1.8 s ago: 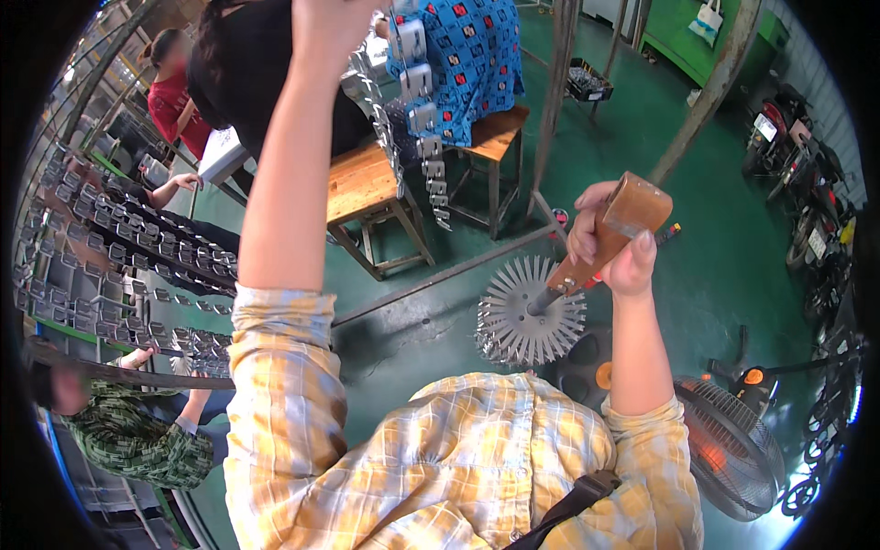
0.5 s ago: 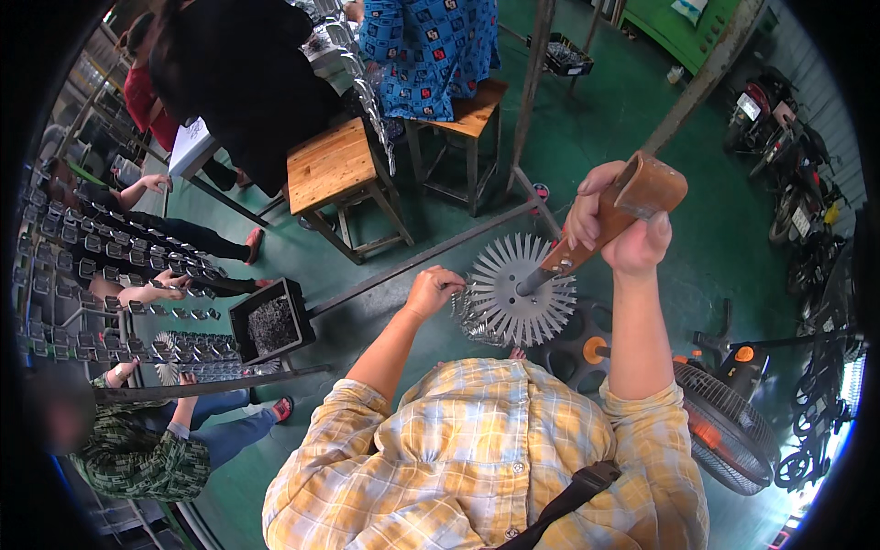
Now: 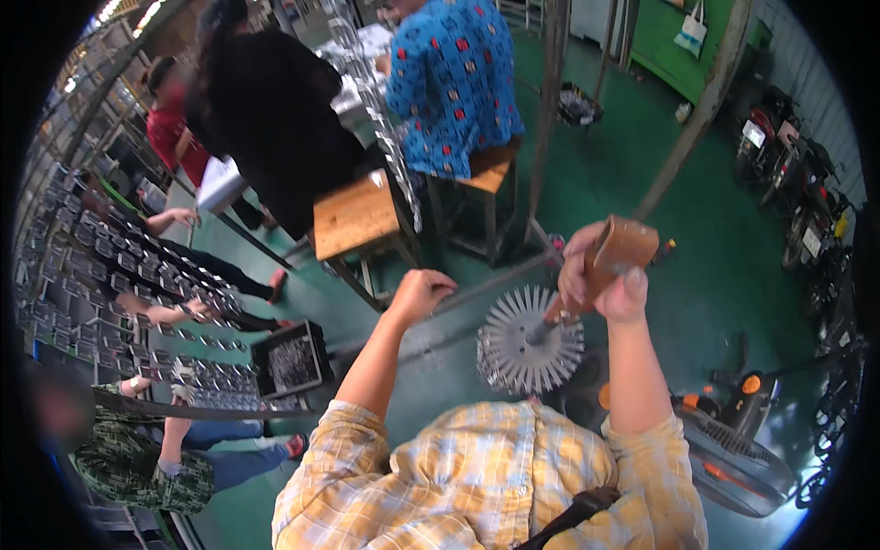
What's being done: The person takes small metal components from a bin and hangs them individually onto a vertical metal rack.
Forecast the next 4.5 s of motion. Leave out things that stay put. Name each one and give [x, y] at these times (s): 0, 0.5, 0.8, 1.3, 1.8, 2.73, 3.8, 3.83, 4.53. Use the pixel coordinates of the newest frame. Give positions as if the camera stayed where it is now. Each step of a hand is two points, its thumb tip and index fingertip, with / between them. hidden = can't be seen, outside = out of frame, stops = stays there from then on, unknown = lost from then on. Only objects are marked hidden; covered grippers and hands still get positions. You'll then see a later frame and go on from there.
round spoked metal rack with copper hook handle: [536, 334] [554, 343] [573, 344] [574, 343] [574, 343] [540, 349] [520, 333] [520, 333] [512, 328]
string of metal buckles: hidden hidden [379, 62] [380, 43] [381, 69] [359, 83] [471, 318] [471, 321] [484, 353]
left hand: [447, 290]/[450, 283] outside outside outside outside outside [465, 306]/[468, 301] [466, 310]/[469, 305] [476, 331]/[480, 327]
right hand: [642, 278]/[568, 251] [622, 285]/[558, 257] [616, 291]/[558, 261] unknown

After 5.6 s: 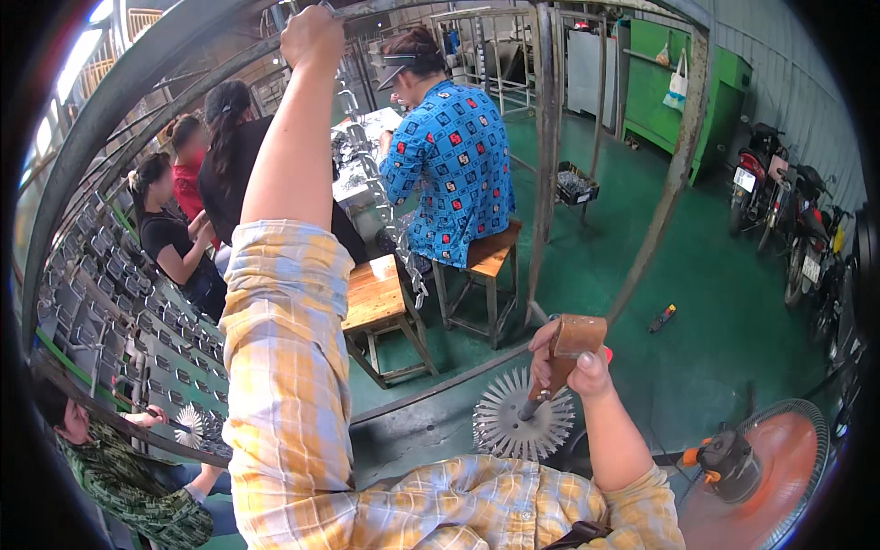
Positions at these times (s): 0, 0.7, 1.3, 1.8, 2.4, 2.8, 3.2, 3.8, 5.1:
round spoked metal rack with copper hook handle: [528, 410] [534, 406] [527, 408] [512, 406] [508, 406] [504, 406] [512, 408] [529, 399] [523, 398]
string of metal buckles: [371, 172] [374, 189] [400, 245] [453, 349] [478, 409] [480, 418] hidden hidden hidden
string of metal buckles: hidden hidden hidden hidden hidden hidden hidden [365, 182] [432, 309]
left hand: [340, 16]/[327, 14] [327, 8]/[317, 4] [362, 66]/[358, 60] [449, 329]/[449, 325] [474, 399]/[475, 394] [476, 402]/[480, 397] [405, 263]/[408, 261] [327, 23]/[315, 21] [412, 252]/[413, 244]
right hand: [585, 361]/[537, 346] [591, 349]/[542, 338] [602, 346]/[550, 336] [611, 346]/[553, 335] unknown

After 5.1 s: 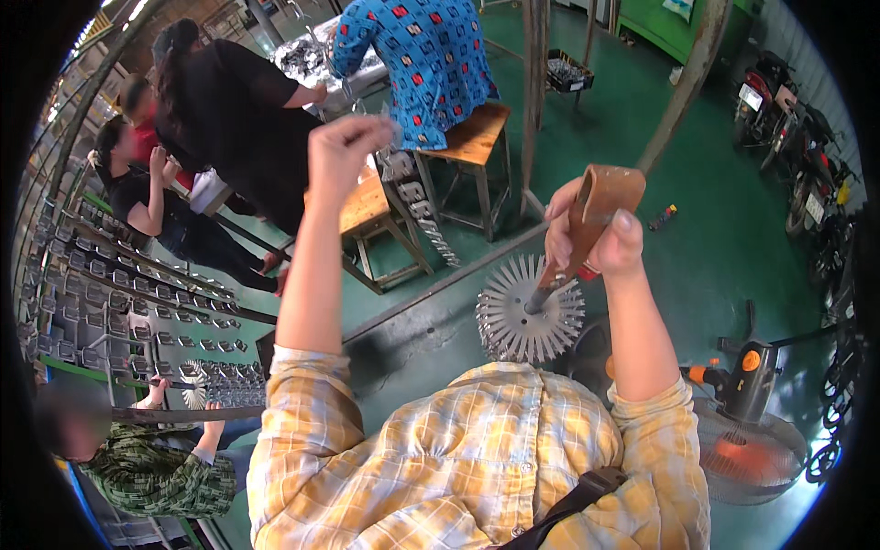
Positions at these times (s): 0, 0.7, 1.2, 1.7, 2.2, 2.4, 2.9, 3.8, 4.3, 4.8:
round spoked metal rack with copper hook handle: [535, 302] [515, 298] [515, 303] [518, 299] [530, 305] [536, 304] [530, 303] [507, 308] [498, 311] [488, 321]
string of metal buckles: [415, 199] [475, 310] [479, 311] hidden hidden hidden hidden hidden hidden hidden
string of metal buckles: [334, 76] [334, 76] [334, 76] [334, 76] [316, 57] [299, 46] [303, 37] [460, 283] [474, 309] [474, 319]
left hand: [384, 135]/[385, 126] [475, 296]/[477, 289] [475, 296]/[479, 289] [453, 256]/[457, 250] outside outside outside [460, 259]/[461, 252] [473, 296]/[476, 289] [479, 300]/[482, 294]
right hand: [623, 217]/[552, 215] [649, 227]/[569, 222] [648, 238]/[564, 228] [635, 238]/[557, 229] [620, 250]/[550, 241] [609, 256]/[540, 246] [596, 251]/[528, 243] [642, 233]/[555, 233] [655, 234]/[562, 235] [653, 228]/[572, 234]

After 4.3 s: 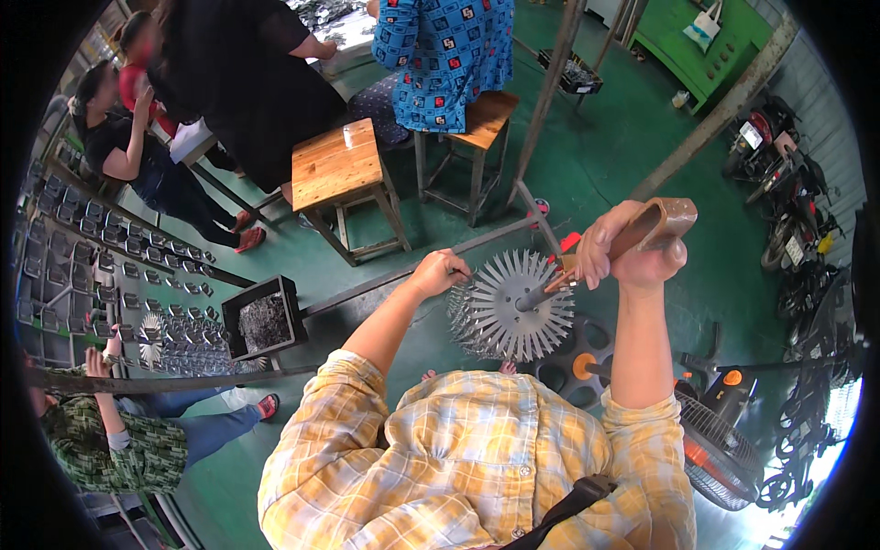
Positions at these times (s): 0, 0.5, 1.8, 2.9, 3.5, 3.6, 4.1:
round spoked metal rack with copper hook handle: [527, 302] [512, 311] [499, 329] [485, 326] [487, 314] [485, 313] [479, 303]
string of metal buckles: hidden hidden [90, 310] [143, 319] [351, 307] [379, 300] [451, 317]
right hand: [690, 251]/[600, 236] [688, 245]/[611, 236] [673, 227]/[614, 218] [682, 233]/[601, 215] [689, 247]/[600, 232] [690, 247]/[599, 233] [697, 249]/[594, 232]

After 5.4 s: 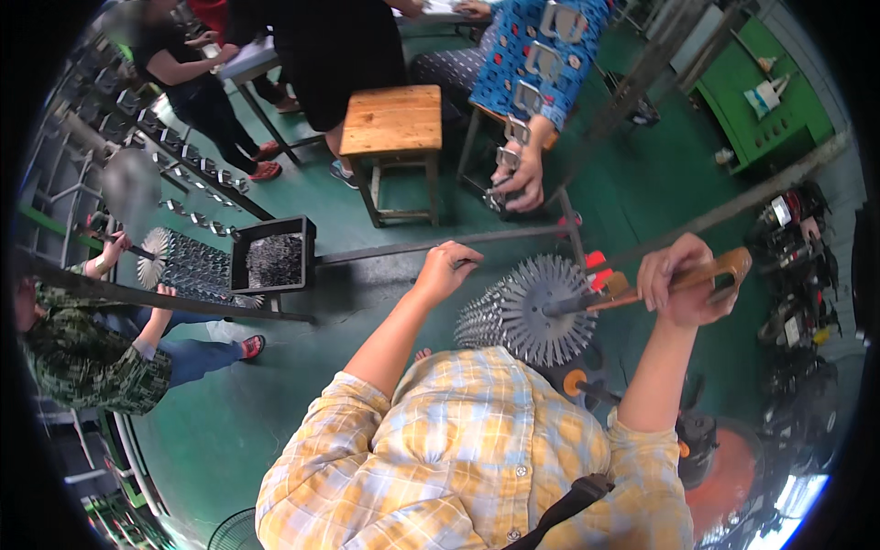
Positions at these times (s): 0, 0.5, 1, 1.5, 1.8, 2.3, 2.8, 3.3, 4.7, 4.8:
round spoked metal rack with copper hook handle: [553, 309] [549, 332] [548, 332] [548, 333] [557, 322] [562, 318] [557, 318] [558, 322] [552, 331] [553, 330]
string of metal buckles: hidden [98, 188] [105, 169] [99, 185] [136, 210] [353, 265] [479, 290] [484, 309] hidden hidden

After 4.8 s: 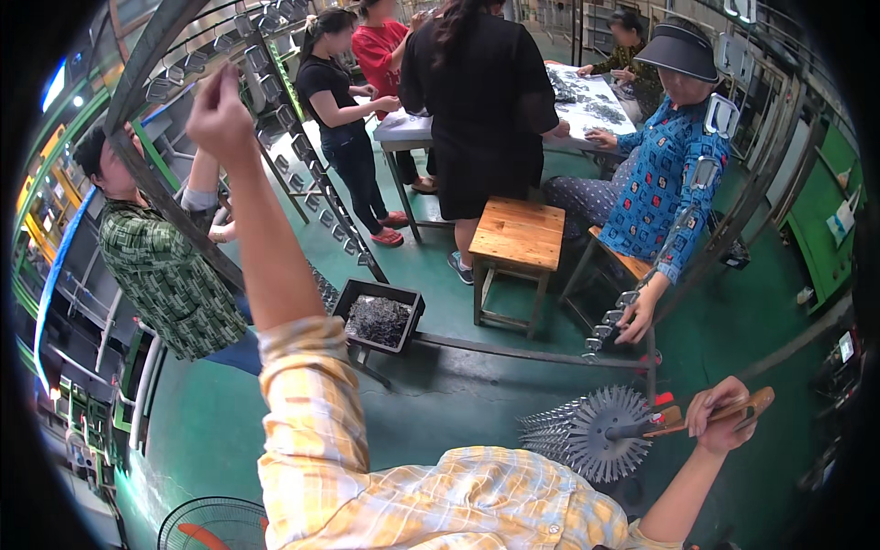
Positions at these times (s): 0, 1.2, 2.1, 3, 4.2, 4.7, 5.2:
round spoked metal rack with copper hook handle: [615, 432] [598, 433] [582, 445] [591, 448] [618, 448] stops
left hand: [235, 71]/[233, 66] [244, 21]/[240, 20] [460, 436]/[458, 430] [445, 466]/[445, 462] [626, 199]/[626, 181] [417, 168]/[420, 152] [452, 262]/[452, 253]
right hand: [757, 425]/[714, 403] [769, 391]/[725, 372] [814, 362]/[778, 332] [817, 375]/[770, 349] [785, 405]/[737, 379] [778, 420]/[740, 394] [778, 424]/[740, 394]

